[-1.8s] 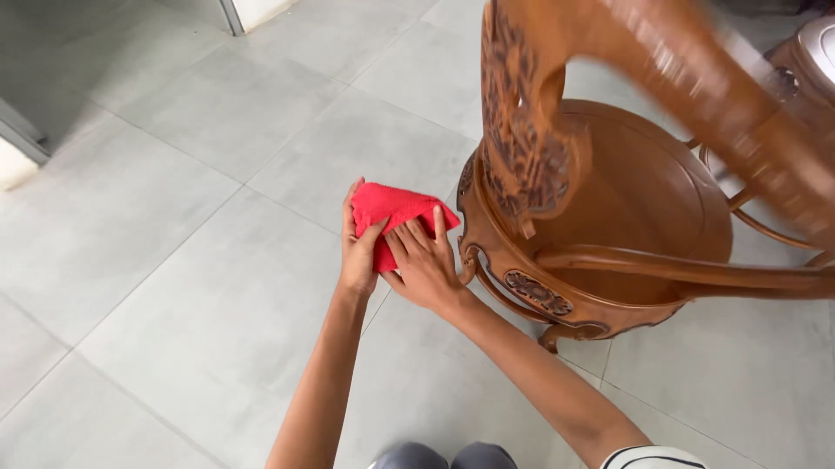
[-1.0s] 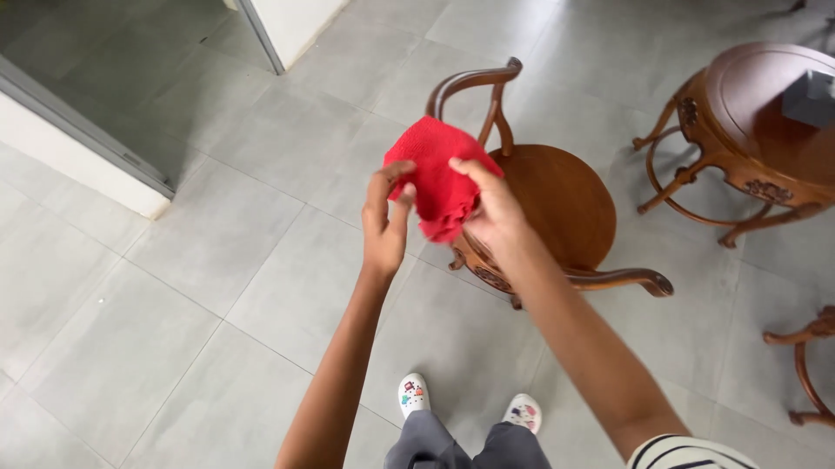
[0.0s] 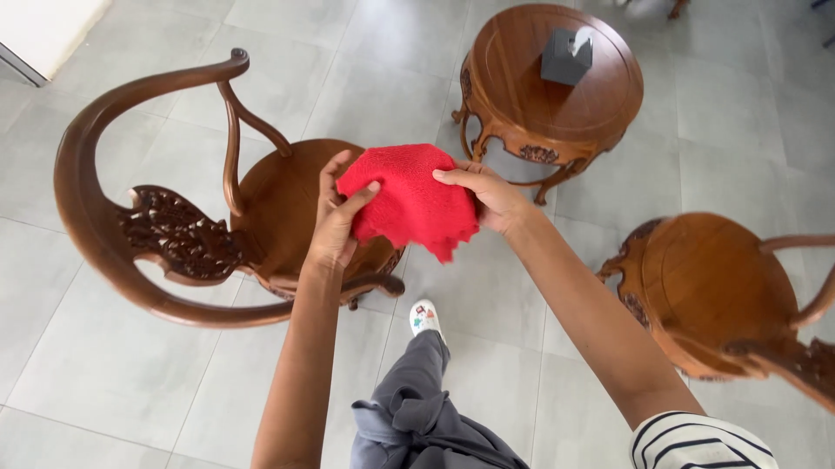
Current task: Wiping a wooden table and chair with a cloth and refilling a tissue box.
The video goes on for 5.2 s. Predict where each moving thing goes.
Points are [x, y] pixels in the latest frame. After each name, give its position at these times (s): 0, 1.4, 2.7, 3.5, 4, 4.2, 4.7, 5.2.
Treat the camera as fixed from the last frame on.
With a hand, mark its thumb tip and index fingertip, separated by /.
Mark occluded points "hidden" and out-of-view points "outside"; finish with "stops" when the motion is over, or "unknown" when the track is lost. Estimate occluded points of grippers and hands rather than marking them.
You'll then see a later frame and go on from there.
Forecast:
red cleaning cloth: [411, 198] [323, 127] [322, 191] [255, 196] [244, 193] [246, 217] [251, 211] [259, 224]
left hand: [375, 183]/[352, 153] [318, 186]/[327, 188] [303, 236]/[287, 251] stops
right hand: [440, 171]/[427, 174] [348, 150]/[325, 140] [352, 214]/[327, 221] [280, 224]/[255, 229] [245, 231]/[222, 225] [279, 239]/[258, 252] [258, 239]/[233, 233] [293, 240]/[272, 253]

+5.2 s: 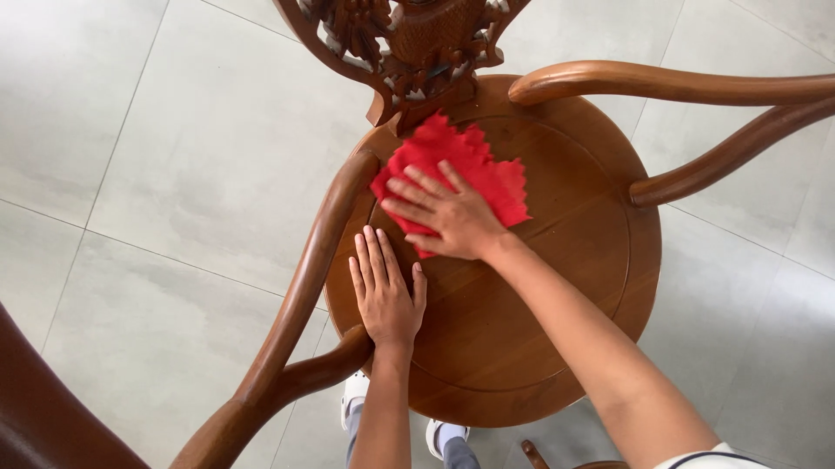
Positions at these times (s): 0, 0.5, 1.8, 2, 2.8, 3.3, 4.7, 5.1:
red cleaning cloth: [447, 180] [507, 163] [578, 222] [506, 290] [516, 293] [515, 233] [574, 334] [463, 371]
left hand: [415, 263]/[376, 232] [416, 262]/[377, 231] [408, 276]/[393, 244] [414, 278]/[397, 244] [437, 279]/[419, 240] [440, 280]/[422, 242] [428, 271]/[415, 234] [415, 332]/[416, 297]
right hand: [405, 239]/[383, 199] [441, 158]/[455, 114] [525, 203]/[551, 170] [448, 327]/[450, 283] [469, 344]/[462, 294] [475, 285]/[461, 247] [515, 353]/[531, 312] [398, 405]/[419, 362]

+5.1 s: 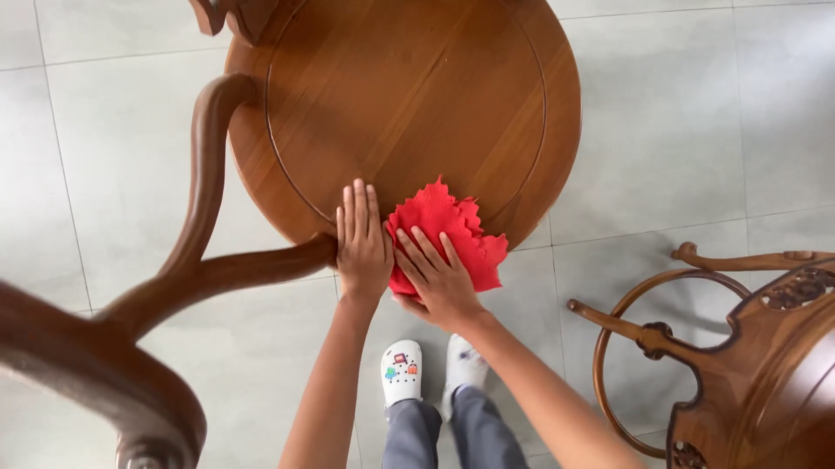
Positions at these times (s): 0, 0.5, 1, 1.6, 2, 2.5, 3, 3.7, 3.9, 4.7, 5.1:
red cleaning cloth: [444, 241] [485, 226] [474, 226] [405, 219] [523, 179] [393, 204] [520, 64] outside [398, 21] [334, 97] [331, 72]
left hand: [381, 222]/[367, 188] [377, 282]/[365, 248] [404, 281]/[369, 221] [385, 293]/[343, 223] [398, 291]/[340, 230] [394, 299]/[343, 234] [409, 267]/[348, 223] [377, 164]/[319, 156] [376, 166]/[319, 155] [365, 168]/[311, 159] [361, 166]/[308, 157]
right hand: [397, 297]/[399, 250] [430, 260]/[445, 208] [444, 293]/[434, 231] [363, 258]/[365, 204] [475, 229]/[489, 171] [363, 266]/[344, 212] [460, 87]/[491, 28] [467, 61]/outside [365, 91]/[345, 27] [338, 158]/[295, 124] [326, 138]/[287, 97]

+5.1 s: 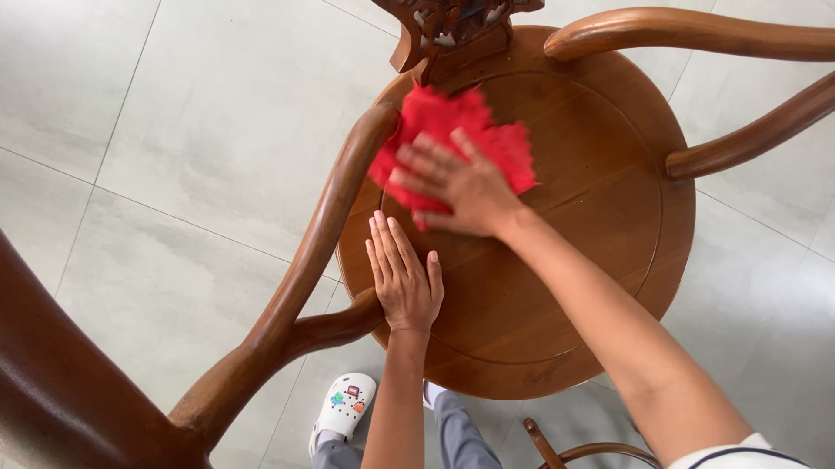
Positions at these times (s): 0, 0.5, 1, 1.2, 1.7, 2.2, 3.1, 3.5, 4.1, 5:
red cleaning cloth: [447, 154] [506, 127] [415, 189] [487, 149] [456, 169] [549, 273] [522, 263] [659, 221] [605, 141] [575, 137]
right hand: [411, 206]/[396, 156] [427, 147]/[441, 98] [404, 239]/[377, 195] [413, 204]/[417, 146] [420, 231]/[405, 177] [534, 342]/[505, 311] [470, 315]/[468, 264] [597, 214]/[631, 177] [535, 151]/[566, 103] [495, 127]/[551, 82]

